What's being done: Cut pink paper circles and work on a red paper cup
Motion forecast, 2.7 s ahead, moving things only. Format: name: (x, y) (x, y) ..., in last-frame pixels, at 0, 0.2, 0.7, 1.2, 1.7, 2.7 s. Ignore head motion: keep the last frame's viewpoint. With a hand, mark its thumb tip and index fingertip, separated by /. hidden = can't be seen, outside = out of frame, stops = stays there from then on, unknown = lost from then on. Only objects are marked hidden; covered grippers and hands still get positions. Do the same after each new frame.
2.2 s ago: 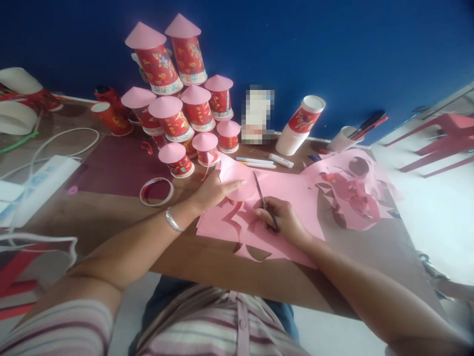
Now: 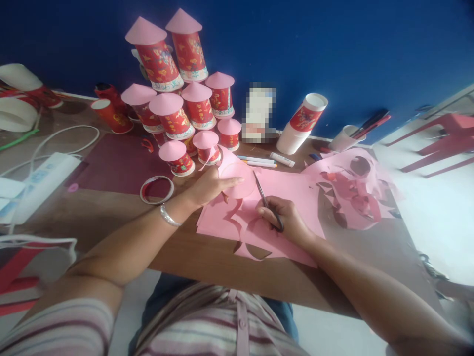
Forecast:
left hand: (244, 180)/(235, 162) (244, 177)/(236, 165) (245, 179)/(232, 178) (247, 178)/(234, 175) (244, 175)/(240, 168) (242, 176)/(241, 167)

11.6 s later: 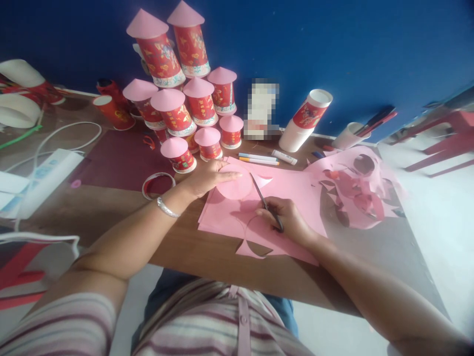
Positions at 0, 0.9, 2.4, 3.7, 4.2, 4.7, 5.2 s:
black-handled scissors: (264, 204) (264, 204) (264, 204) (262, 198) (262, 192) stops
right hand: (253, 210)/(262, 217) (252, 212)/(260, 216) (250, 214)/(261, 217) (249, 205)/(261, 211) (249, 201)/(259, 207) stops

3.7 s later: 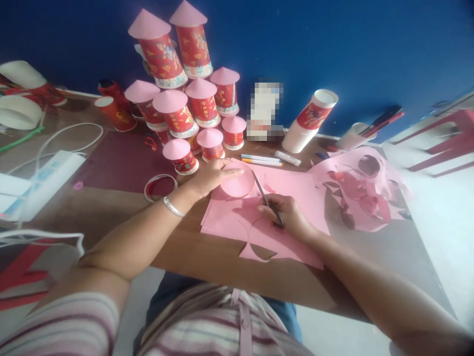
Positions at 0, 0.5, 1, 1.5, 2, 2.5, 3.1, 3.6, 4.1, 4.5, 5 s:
left hand: (245, 172)/(232, 176) (249, 166)/(246, 167) (250, 167)/(249, 166) (249, 167)/(247, 168) (249, 167)/(248, 168) (250, 170)/(246, 171) stops

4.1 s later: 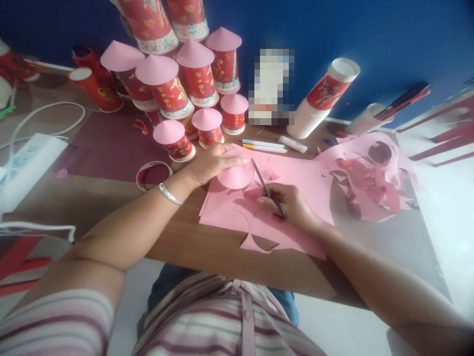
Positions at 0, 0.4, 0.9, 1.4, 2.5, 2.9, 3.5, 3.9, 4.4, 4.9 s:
black-handled scissors: (267, 189) (267, 188) (268, 188) (268, 188) (285, 188) (279, 183) (286, 174) (286, 173) (285, 176) (292, 180)
pink paper circle: (236, 169) (236, 170) (236, 168) (238, 168) (226, 148) (236, 148) (220, 191) (215, 153) (232, 151) (244, 156)
left hand: (251, 161)/(247, 163) (251, 162)/(248, 163) (250, 159)/(245, 162) (252, 156)/(246, 163) (231, 131)/(232, 135) (237, 133)/(241, 139) (230, 186)/(218, 175) (223, 138)/(219, 156) (237, 138)/(238, 143) (245, 144)/(246, 155)
right hand: (253, 200)/(261, 203) (253, 200)/(265, 204) (253, 200)/(263, 202) (255, 201)/(261, 200) (267, 202)/(271, 192) (263, 190)/(271, 180) (270, 181)/(274, 181) (269, 182)/(273, 180) (268, 186)/(273, 181) (279, 179)/(281, 174)

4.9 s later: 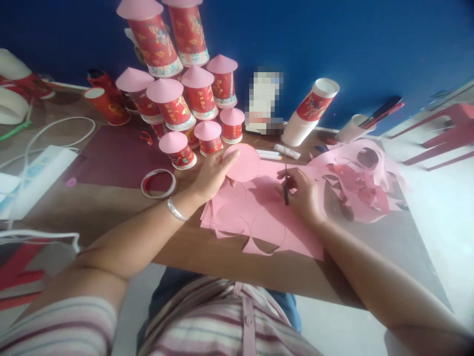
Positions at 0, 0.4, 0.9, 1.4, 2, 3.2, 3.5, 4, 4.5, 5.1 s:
black-handled scissors: (287, 184) (280, 177) (269, 181) (265, 182) (270, 184) (266, 192) (265, 193) stops
pink paper circle: (241, 162) (246, 166) (243, 157) (243, 152) (238, 170) (238, 188) stops
left hand: (242, 152)/(244, 161) (245, 162)/(240, 160) (237, 148)/(234, 153) (238, 151)/(233, 150) (242, 157)/(239, 158) (250, 180)/(246, 183) (250, 184)/(252, 184) (251, 184)/(251, 185) (252, 183)/(251, 184) (250, 180)/(251, 180)
right hand: (275, 183)/(277, 179) (281, 185)/(277, 174) (277, 188)/(265, 176) (278, 189)/(261, 180) (282, 189)/(266, 181) (265, 206)/(258, 195) (263, 208)/(258, 199) (264, 207)/(258, 201) (264, 205)/(264, 206) (264, 202)/(261, 203)

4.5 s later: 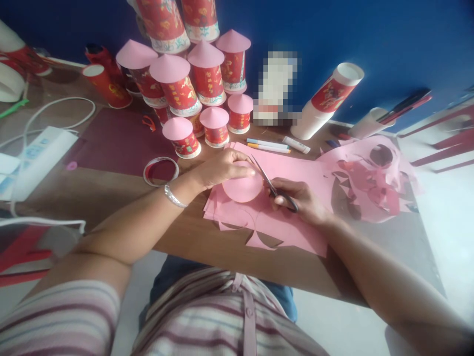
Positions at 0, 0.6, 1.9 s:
pink paper circle: (243, 181) (242, 180) (248, 157)
left hand: (260, 177)/(258, 177) (258, 173)/(258, 174) (256, 155)/(256, 157)
right hand: (272, 200)/(270, 201) (272, 196)/(267, 198) (282, 187)/(271, 185)

